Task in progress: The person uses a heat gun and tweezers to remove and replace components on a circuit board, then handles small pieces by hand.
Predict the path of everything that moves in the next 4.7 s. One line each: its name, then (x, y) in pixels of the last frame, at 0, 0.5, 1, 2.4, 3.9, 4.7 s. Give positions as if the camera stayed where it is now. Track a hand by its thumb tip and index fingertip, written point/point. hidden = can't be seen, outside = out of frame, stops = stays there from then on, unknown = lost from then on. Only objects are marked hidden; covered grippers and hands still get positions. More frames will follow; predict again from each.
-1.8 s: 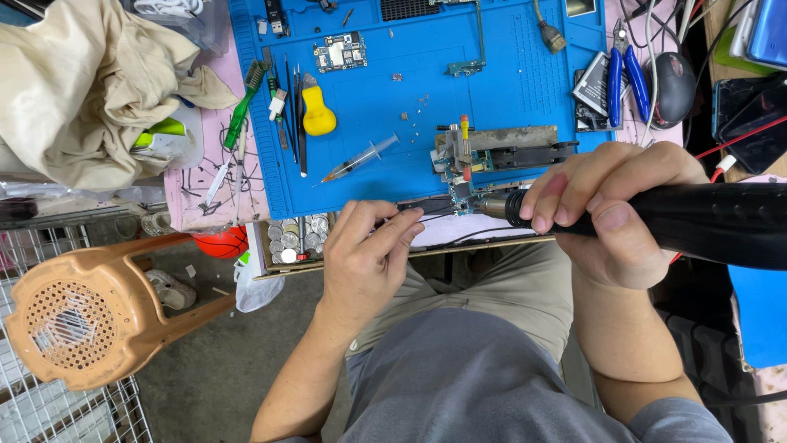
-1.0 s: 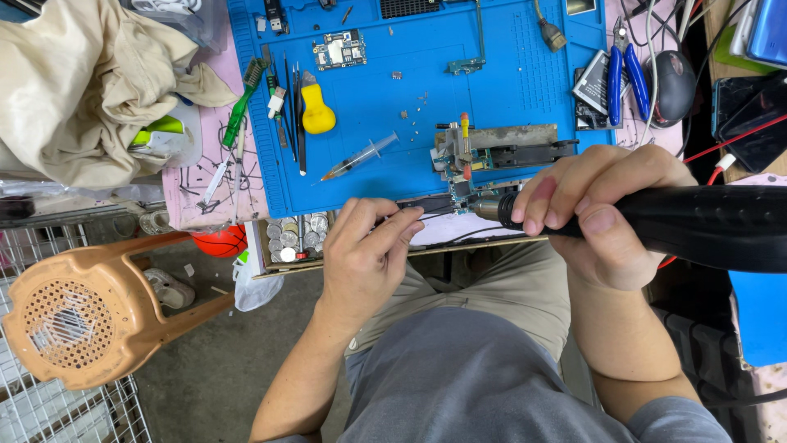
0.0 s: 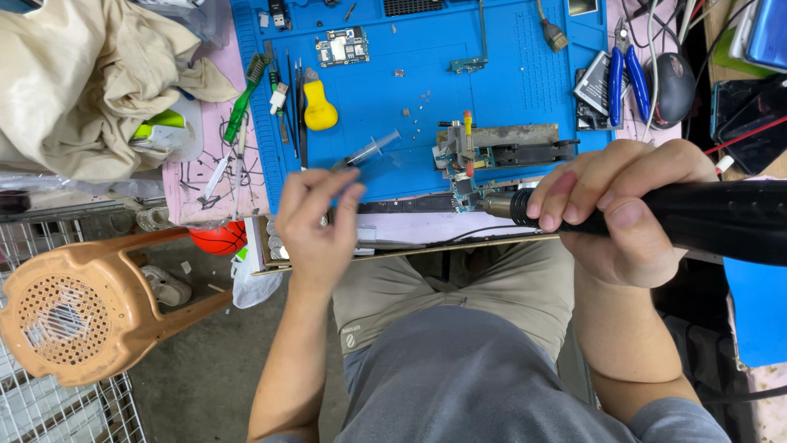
black heat gun: (667, 217) (650, 222) (650, 225) (646, 222) (650, 219) (652, 213)
black fine-tipped tweezers: (362, 171) (322, 146) (324, 145) stops
left hand: (364, 193)/(357, 178) (323, 153)/(312, 143) (325, 152)/(316, 142) stops
right hand: (622, 205)/(612, 208) (583, 211)/(584, 210) (587, 215)/(589, 211) (587, 212)/(585, 209) (594, 208)/(591, 206) (600, 201)/(598, 202)

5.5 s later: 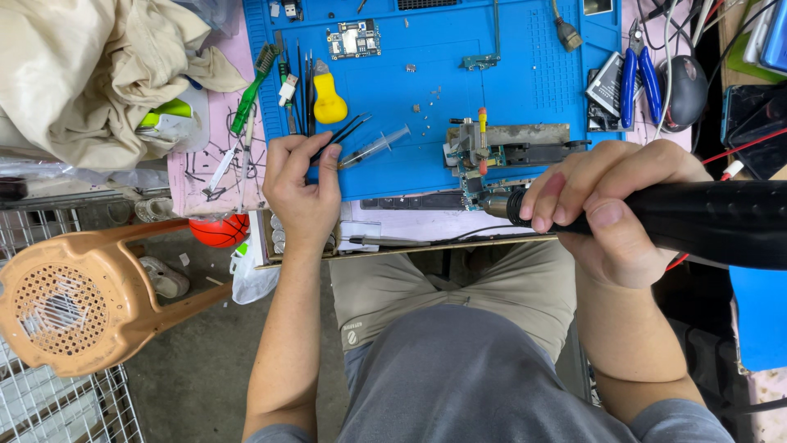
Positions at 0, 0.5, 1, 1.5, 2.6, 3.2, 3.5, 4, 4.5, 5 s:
black fine-tipped tweezers: (334, 138) (335, 138) (336, 140) (337, 139) (355, 188) (413, 217) (415, 217) (421, 217) (416, 215) (427, 217)
left hand: (337, 147)/(328, 136) (336, 147)/(328, 136) (336, 148)/(328, 137) (337, 148)/(328, 137) (350, 196)/(345, 182) (410, 227)/(405, 210) (409, 227)/(406, 212) (417, 225)/(412, 209) (413, 224)/(409, 208) (427, 226)/(423, 210)
right hand: (602, 205)/(600, 205) (600, 204)/(599, 203) (597, 203)/(599, 200) (595, 203)/(599, 200) (597, 203)/(601, 202) (594, 199)/(596, 197) (594, 203)/(596, 202) (593, 204)/(594, 202) (621, 206)/(614, 211) (602, 206)/(602, 206)

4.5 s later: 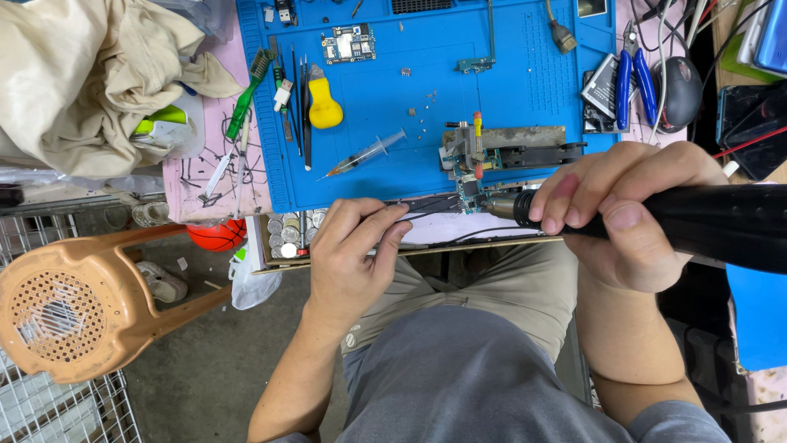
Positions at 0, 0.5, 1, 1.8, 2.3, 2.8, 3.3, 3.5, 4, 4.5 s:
black fine-tipped tweezers: (411, 215) (422, 217) stops
left hand: (407, 224)/(402, 208) (422, 226)/(417, 210) stops
right hand: (621, 206)/(614, 211) (602, 207)/(601, 206) (606, 208)/(604, 206) (598, 210)/(598, 209) (601, 211)/(601, 210) (604, 212)/(603, 211) stops

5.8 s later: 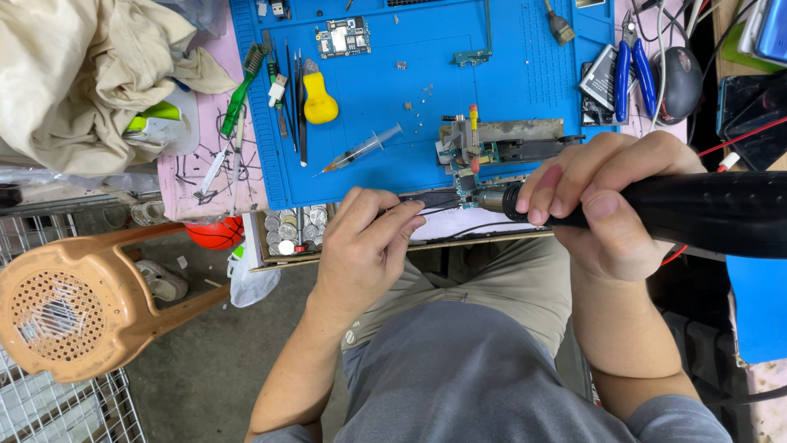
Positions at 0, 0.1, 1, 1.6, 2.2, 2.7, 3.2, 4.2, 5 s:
black fine-tipped tweezers: (423, 212) (423, 212) (367, 173) (339, 159) (370, 187) (371, 187) (418, 212) (424, 218) (421, 219)
left hand: (421, 221)/(420, 205) (421, 221)/(420, 205) (368, 191)/(360, 177) (336, 166)/(328, 153) (368, 197)/(362, 181) (369, 197)/(360, 183) (415, 219)/(412, 203) (422, 227)/(417, 211) (417, 228)/(412, 213)

